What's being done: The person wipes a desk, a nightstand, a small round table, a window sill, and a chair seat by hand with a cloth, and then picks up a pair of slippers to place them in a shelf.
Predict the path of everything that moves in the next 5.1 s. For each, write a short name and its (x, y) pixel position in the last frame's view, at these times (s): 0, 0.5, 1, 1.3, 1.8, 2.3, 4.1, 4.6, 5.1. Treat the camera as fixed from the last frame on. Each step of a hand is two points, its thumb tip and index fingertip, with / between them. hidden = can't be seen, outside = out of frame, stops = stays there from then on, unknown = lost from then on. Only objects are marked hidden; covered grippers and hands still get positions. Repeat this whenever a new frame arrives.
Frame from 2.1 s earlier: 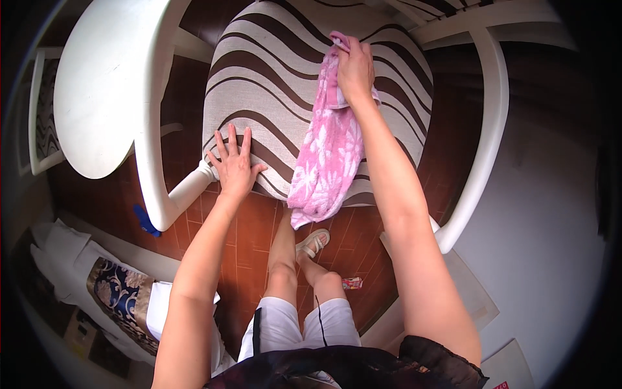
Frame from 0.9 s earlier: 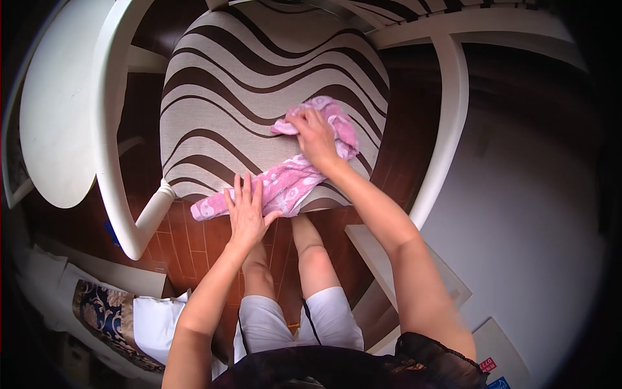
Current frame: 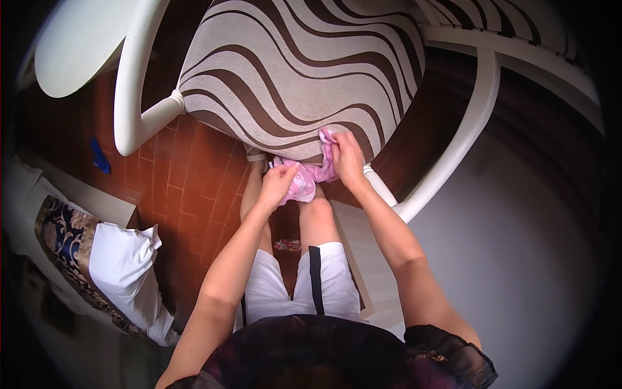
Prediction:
pink floral towel: (306, 175) (326, 129) (362, 123) (312, 140) (226, 81) (178, 235) (302, 145) (295, 156) (286, 172)
left hand: (295, 164)/(292, 175) (292, 146)/(296, 163) (347, 144)/(351, 161) (289, 168)/(299, 180) (260, 148)/(274, 148) (245, 210)/(259, 213) (278, 121)/(274, 131) (270, 122)/(268, 136) (265, 122)/(265, 140)
right hand: (331, 138)/(330, 129) (333, 100)/(334, 94) (396, 113)/(400, 108) (328, 74)/(325, 65) outside (164, 201)/(151, 193) (309, 100)/(305, 90) (305, 105)/(302, 96) (299, 163)/(298, 160)

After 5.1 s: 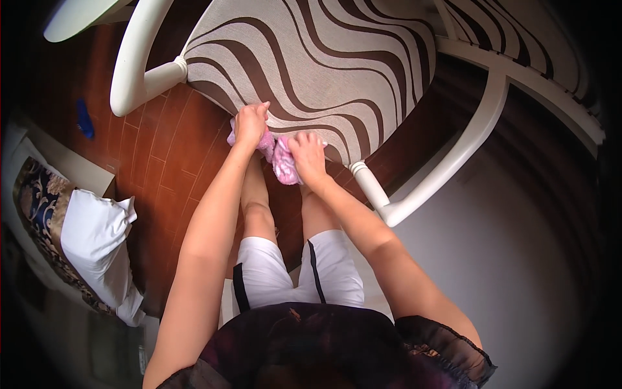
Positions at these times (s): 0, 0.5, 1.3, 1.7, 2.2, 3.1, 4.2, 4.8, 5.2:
pink floral towel: (280, 156) (277, 106) (357, 113) (396, 163) (344, 146) (230, 188) hidden hidden hidden
left hand: (267, 102)/(263, 120) (289, 128)/(299, 127) (382, 156)/(392, 160) (390, 204)/(402, 206) (356, 195)/(369, 193) (304, 254)/(315, 246) unknown
right hand: (294, 149)/(293, 146) (243, 63)/(224, 44) (358, 34)/(340, 19) (401, 100)/(397, 74) (318, 66)/(294, 48) (192, 167)/(188, 140) unknown

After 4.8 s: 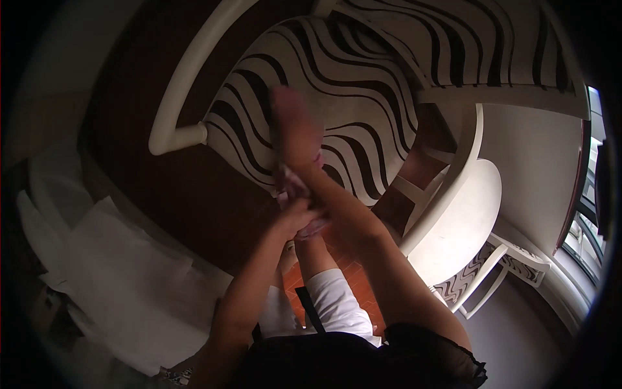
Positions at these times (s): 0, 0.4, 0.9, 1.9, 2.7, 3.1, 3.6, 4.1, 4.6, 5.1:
pink floral towel: (292, 180) (353, 144) (255, 147) (280, 289) (272, 240) (302, 240) (335, 283) (407, 322) (398, 359) (356, 383)
blue slipper: (277, 260) (277, 260) (277, 260) (277, 260) (277, 260) (292, 272) (330, 335) (360, 386) outside outside
left hand: (319, 214)/(320, 210) (351, 164)/(345, 167) (229, 205)/(237, 202) (297, 265)/(283, 263) (267, 246)/(271, 241) (280, 251)/(290, 246) (348, 282)/(349, 274) (410, 320)/(406, 321) (397, 362)/(397, 359) (353, 382)/(353, 383)
right hand: (292, 123)/(291, 111) (412, 100)/(418, 84) (283, 71)/(291, 37) (282, 296)/(298, 292) (252, 248)/(253, 244) (289, 279)/(289, 278) (321, 346)/(321, 348) outside/(353, 388) outside outside

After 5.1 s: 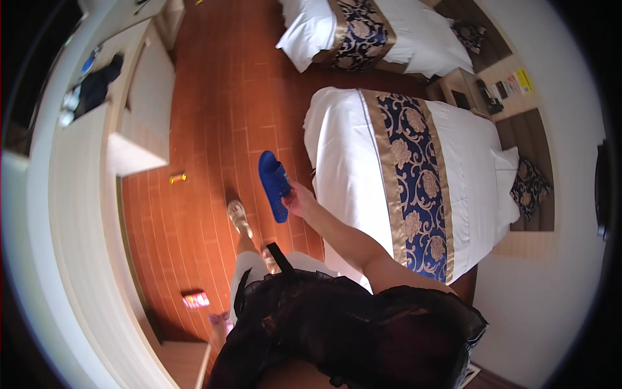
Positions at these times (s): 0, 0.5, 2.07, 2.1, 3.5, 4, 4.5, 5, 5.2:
pink floral towel: (223, 322) (154, 179) (191, 8) (192, 7) outside outside outside outside outside
blue slipper: (274, 186) (273, 116) (219, 2) (217, 2) (165, 32) stops
left hand: (217, 311)/(216, 312) (143, 170)/(144, 170) (186, 9)/(188, 8) (186, 8)/(189, 8) outside outside outside outside outside
right hand: (289, 179)/(285, 183) (282, 98)/(278, 101) outside outside outside outside outside outside outside

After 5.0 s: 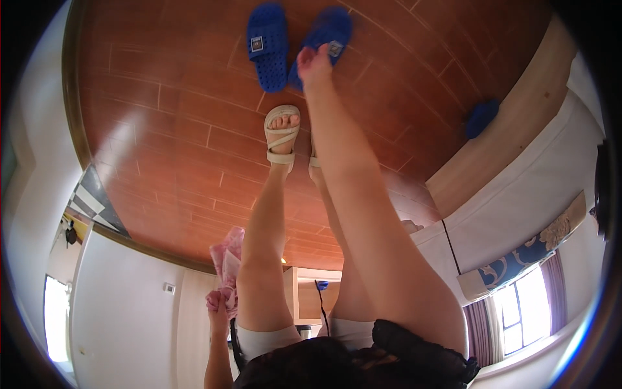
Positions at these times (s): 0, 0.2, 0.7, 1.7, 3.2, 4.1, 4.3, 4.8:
pink floral towel: (227, 267) (220, 269) (198, 290) (301, 308) (285, 321) hidden hidden (371, 194)
blue slipper: (267, 46) (267, 46) (232, 88) (318, 305) (315, 277) stops
blue slipper: (325, 41) (298, 48) (293, 74) (328, 297) (318, 274) stops
blue slipper: (481, 118) (481, 118) (481, 118) (481, 118) (481, 118) (481, 118) (507, 144) (487, 130)
left hand: (223, 295)/(225, 295) (209, 299)/(210, 298) (197, 302)/(196, 306) (305, 315)/(304, 315) (289, 315)/(285, 313) (341, 270)/(342, 272) (342, 256)/(344, 259) (377, 229)/(375, 230)
right hand: (327, 44)/(315, 46) (295, 52)/(284, 57) (306, 100)/(275, 80) (328, 306)/(322, 300) (347, 286)/(345, 288) (463, 146)/(450, 147) (470, 141)/(467, 144) (458, 120)/(464, 120)

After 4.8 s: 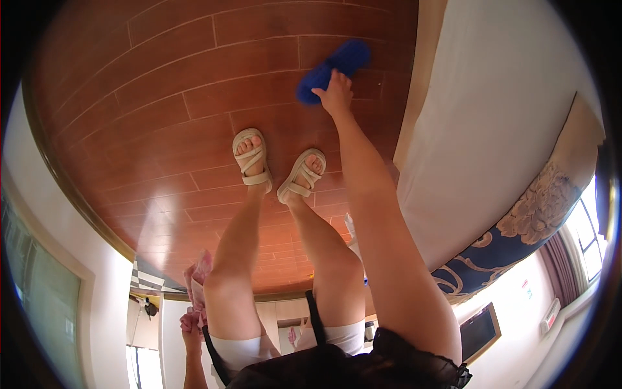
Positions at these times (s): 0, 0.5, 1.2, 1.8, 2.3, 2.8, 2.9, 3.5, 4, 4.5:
pink floral towel: (198, 287) (240, 311) (312, 341) (394, 281) (385, 310) (395, 286) (399, 286) (403, 276) (415, 259) (404, 273)
blue slipper: (375, 277) (375, 277) (375, 277) (375, 277) (375, 277) (387, 274) (389, 270) (396, 278) stops
blue slipper: (333, 71) (300, 361) (378, 300) (386, 277) (384, 277) (386, 275) (384, 274) (380, 268) (374, 273) (386, 277)
left hand: (194, 317)/(194, 317) (174, 303)/(168, 307) (309, 329)/(317, 335) (395, 306)/(400, 309) (386, 316)/(391, 318) (398, 302)/(402, 303) (403, 300)/(407, 301) (413, 289)/(412, 285) (423, 267)/(424, 263) (413, 291)/(416, 283)
right hand: (319, 82)/(333, 69) (341, 357)/(312, 349) (380, 304)/(379, 303) (390, 279)/(386, 279) (385, 278)/(382, 280) (388, 281)/(384, 276) (385, 281)/(379, 277) (385, 270)/(380, 273) (380, 274)/(379, 276) (403, 280)/(403, 278)

